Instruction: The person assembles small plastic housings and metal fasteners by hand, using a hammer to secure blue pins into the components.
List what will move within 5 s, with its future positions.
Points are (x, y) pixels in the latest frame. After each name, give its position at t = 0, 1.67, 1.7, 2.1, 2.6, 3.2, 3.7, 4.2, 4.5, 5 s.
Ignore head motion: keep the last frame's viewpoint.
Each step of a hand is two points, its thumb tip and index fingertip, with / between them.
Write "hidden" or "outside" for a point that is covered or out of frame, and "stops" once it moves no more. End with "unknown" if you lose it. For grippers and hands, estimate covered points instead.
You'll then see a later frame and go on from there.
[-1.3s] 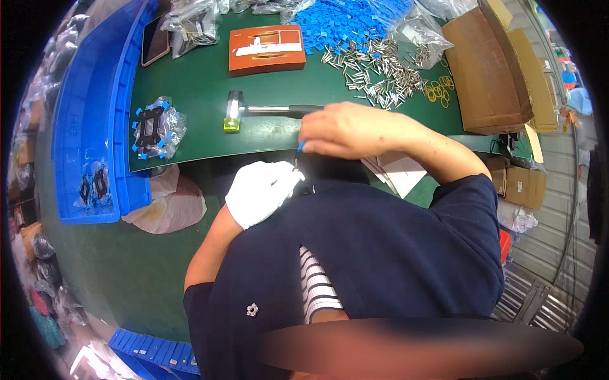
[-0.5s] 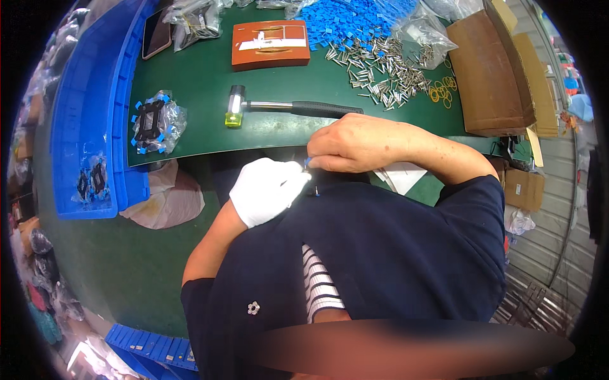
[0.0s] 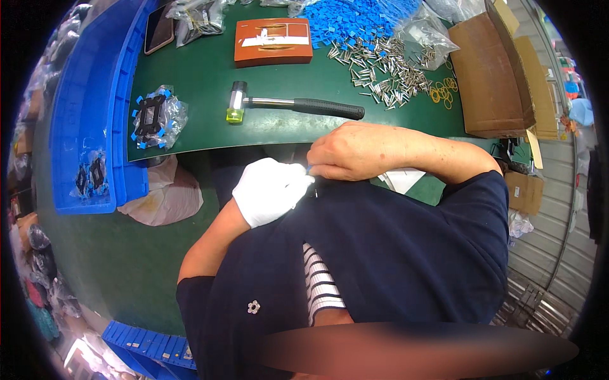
mallet with yellow and black head: (289, 104) (348, 6) outside (361, 4) (359, 33) (337, 29) (355, 10) (291, 98) (280, 96) (280, 96)
black plastic housing with blue corners: (309, 185) (275, 30) (275, 29) (268, 29) (250, 36) (271, 27) (270, 30) (194, 120) (178, 180) (162, 181)
left hand: (309, 182)/(294, 189) (263, 30)/(266, 26) (264, 30)/(267, 27) (263, 26)/(267, 16) (243, 37)/(233, 32) (264, 25)/(256, 25) (262, 32)/(254, 25) (170, 118)/(176, 103) (162, 185)/(162, 173) (140, 183)/(144, 173)
right hand: (318, 175)/(324, 166) (353, 61)/(358, 34) (362, 51)/(368, 24) (371, 53)/(373, 30) (365, 74)/(366, 55) (346, 62)/(346, 41) (370, 57)/(367, 32) (312, 91)/(303, 71) outside outside

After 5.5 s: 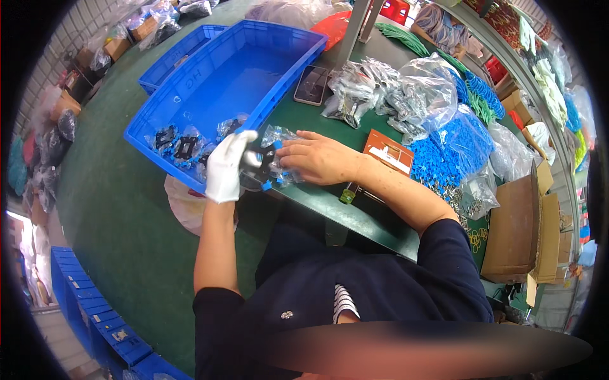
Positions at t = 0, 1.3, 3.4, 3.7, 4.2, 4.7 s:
black plastic housing with blue corners: (262, 162) (282, 154) (273, 151) (275, 151) (273, 154) (275, 156)
left hand: (243, 135)/(254, 137) (283, 126)/(277, 136) (279, 133)/(274, 131) (267, 128)/(267, 125) (267, 130)/(267, 126) (264, 133)/(260, 126)
right hand: (302, 174)/(284, 163) (319, 183)/(311, 174) (292, 136)/(290, 135) (291, 132)/(290, 130) (276, 131)/(279, 129) (277, 134)/(280, 133)

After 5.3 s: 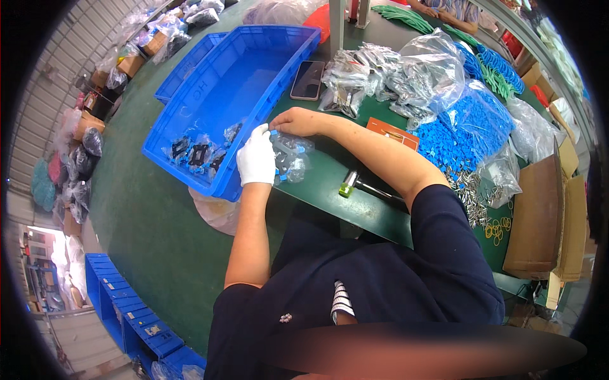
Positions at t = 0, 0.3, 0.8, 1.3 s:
black plastic housing with blue corners: (279, 156) (278, 160) (271, 163) (265, 169)
left hand: (266, 134)/(264, 127) (262, 133)/(261, 127) (251, 134)/(255, 128) (241, 132)/(244, 124)
right hand: (276, 129)/(271, 128) (281, 132)/(277, 132) (278, 133)/(285, 132) (276, 132)/(283, 131)

